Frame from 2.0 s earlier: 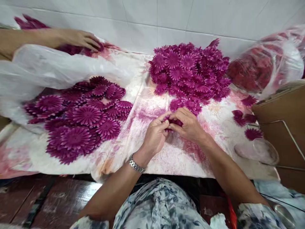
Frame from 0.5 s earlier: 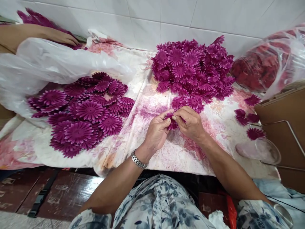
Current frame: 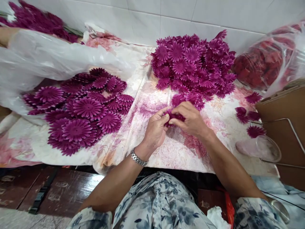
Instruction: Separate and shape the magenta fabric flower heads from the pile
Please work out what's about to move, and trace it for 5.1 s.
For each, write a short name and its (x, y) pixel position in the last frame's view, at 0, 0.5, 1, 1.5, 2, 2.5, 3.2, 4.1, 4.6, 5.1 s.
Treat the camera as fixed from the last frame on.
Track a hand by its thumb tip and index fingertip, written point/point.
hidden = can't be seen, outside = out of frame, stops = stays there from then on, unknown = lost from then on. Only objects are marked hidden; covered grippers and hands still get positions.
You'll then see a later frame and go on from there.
small stack of magenta fabric flower heads: (173, 118) (173, 117) (174, 118) (172, 116) (174, 115) (179, 113) (177, 115) (175, 114) (174, 115) (178, 116)
left hand: (172, 114)/(172, 105) (172, 115)/(173, 106) (173, 116)/(173, 108) (170, 114)/(170, 105) (174, 114)/(173, 109) (180, 114)/(179, 108) (178, 115)/(179, 107) (176, 113)/(177, 104) (178, 114)/(178, 105) (179, 115)/(178, 106)
right hand: (171, 117)/(174, 115) (195, 96)/(196, 93) (179, 107)/(179, 114) (181, 107)/(182, 102) (176, 116)/(177, 110) (187, 102)/(184, 106) (192, 98)/(189, 100) (180, 107)/(182, 103) (177, 111)/(176, 113) (199, 96)/(196, 97)

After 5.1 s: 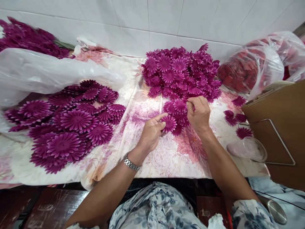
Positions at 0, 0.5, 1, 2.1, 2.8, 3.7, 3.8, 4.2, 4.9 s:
small stack of magenta fabric flower heads: (169, 123) (166, 121) (165, 120) (166, 124) (166, 124) (165, 122) (165, 122) (164, 122) (163, 120)
right hand: (188, 102)/(186, 104) (165, 121)/(167, 123) (178, 110)/(181, 103) (165, 120)/(165, 123) (163, 122)/(165, 124) (167, 118)/(165, 120) (168, 118)/(166, 121) (165, 120)/(165, 123) (189, 104)/(187, 107)

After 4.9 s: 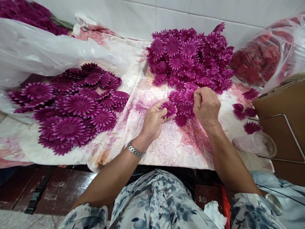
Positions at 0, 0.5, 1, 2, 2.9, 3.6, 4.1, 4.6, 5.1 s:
small stack of magenta fabric flower heads: (168, 109) (171, 110) (170, 111) (173, 112) (172, 111) (170, 114) (169, 111) (170, 116) (163, 115)
left hand: (170, 109)/(172, 100) (174, 109)/(172, 101) (176, 112)/(175, 109) (181, 112)/(177, 111) (174, 110)/(171, 110) (173, 104)/(171, 116) (174, 108)/(170, 108) (175, 109)/(173, 111) (166, 107)/(164, 110)
right hand: (197, 93)/(194, 97) (174, 108)/(174, 108) (176, 108)/(174, 107) (177, 106)/(176, 110) (175, 107)/(178, 112) (174, 108)/(178, 113) (191, 96)/(191, 106) (178, 106)/(179, 112) (195, 93)/(193, 100)

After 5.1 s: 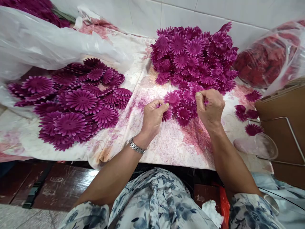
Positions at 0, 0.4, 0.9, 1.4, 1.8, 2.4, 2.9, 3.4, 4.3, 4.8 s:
small stack of magenta fabric flower heads: (167, 113) (164, 108) (172, 109) (176, 108) (174, 108) (174, 115) (173, 109) (171, 110) (168, 105) (170, 106)
left hand: (170, 105)/(167, 108) (165, 98)/(161, 94) (173, 100)/(172, 106) (180, 110)/(177, 108) (177, 106)/(174, 110) (181, 106)/(168, 120) (177, 104)/(173, 111) (176, 103)/(170, 112) (167, 96)/(163, 107) (166, 104)/(167, 97)
right hand: (199, 93)/(197, 99) (192, 96)/(190, 94) (174, 111)/(175, 109) (183, 108)/(183, 109) (183, 106)/(181, 104) (174, 113)/(177, 113) (200, 95)/(198, 101) (183, 105)/(181, 103) (188, 105)/(188, 108) (191, 102)/(192, 103)

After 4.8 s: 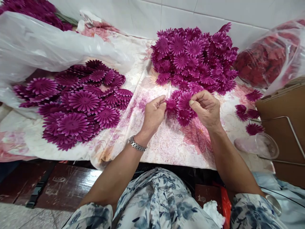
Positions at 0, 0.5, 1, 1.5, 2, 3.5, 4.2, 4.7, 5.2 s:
small stack of magenta fabric flower heads: (170, 106) (177, 108) (177, 109) (173, 110) (174, 112) (172, 112) hidden hidden (168, 125)
left hand: (166, 104)/(167, 97) (184, 110)/(178, 108) (183, 111)/(178, 109) (180, 107)/(173, 111) (180, 107)/(172, 113) (175, 102)/(174, 106) (170, 94)/(179, 86) (161, 95)/(177, 87) (159, 108)/(169, 112)
right hand: (191, 102)/(193, 103) (181, 108)/(183, 105) (180, 108)/(181, 99) (181, 109)/(178, 101) (183, 106)/(180, 106) (176, 109)/(178, 114) (170, 100)/(159, 77) (169, 108)/(168, 75) (174, 112)/(161, 84)

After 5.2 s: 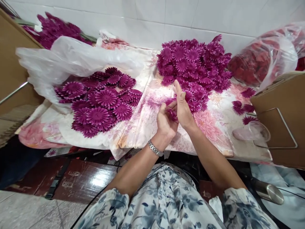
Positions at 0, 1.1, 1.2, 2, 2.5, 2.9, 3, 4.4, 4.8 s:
small stack of magenta fabric flower heads: (173, 114) (177, 122) (176, 123) (178, 125) (180, 126) (180, 127) (181, 128) (177, 125) (179, 125)
left hand: (165, 100)/(173, 103) (178, 123)/(176, 124) (176, 123)/(176, 124) (177, 124)/(177, 124) (178, 126)/(178, 127) (179, 126)/(178, 128) (180, 128)/(180, 130) (176, 127)/(181, 123) (176, 130)/(182, 124)
right hand: (178, 97)/(167, 79) (179, 124)/(180, 125) (178, 125)/(180, 126) (180, 127)/(180, 127) (182, 127)/(181, 130) (184, 128)/(182, 129) (184, 128)/(182, 130) (178, 129)/(179, 130) (180, 129)/(179, 131)

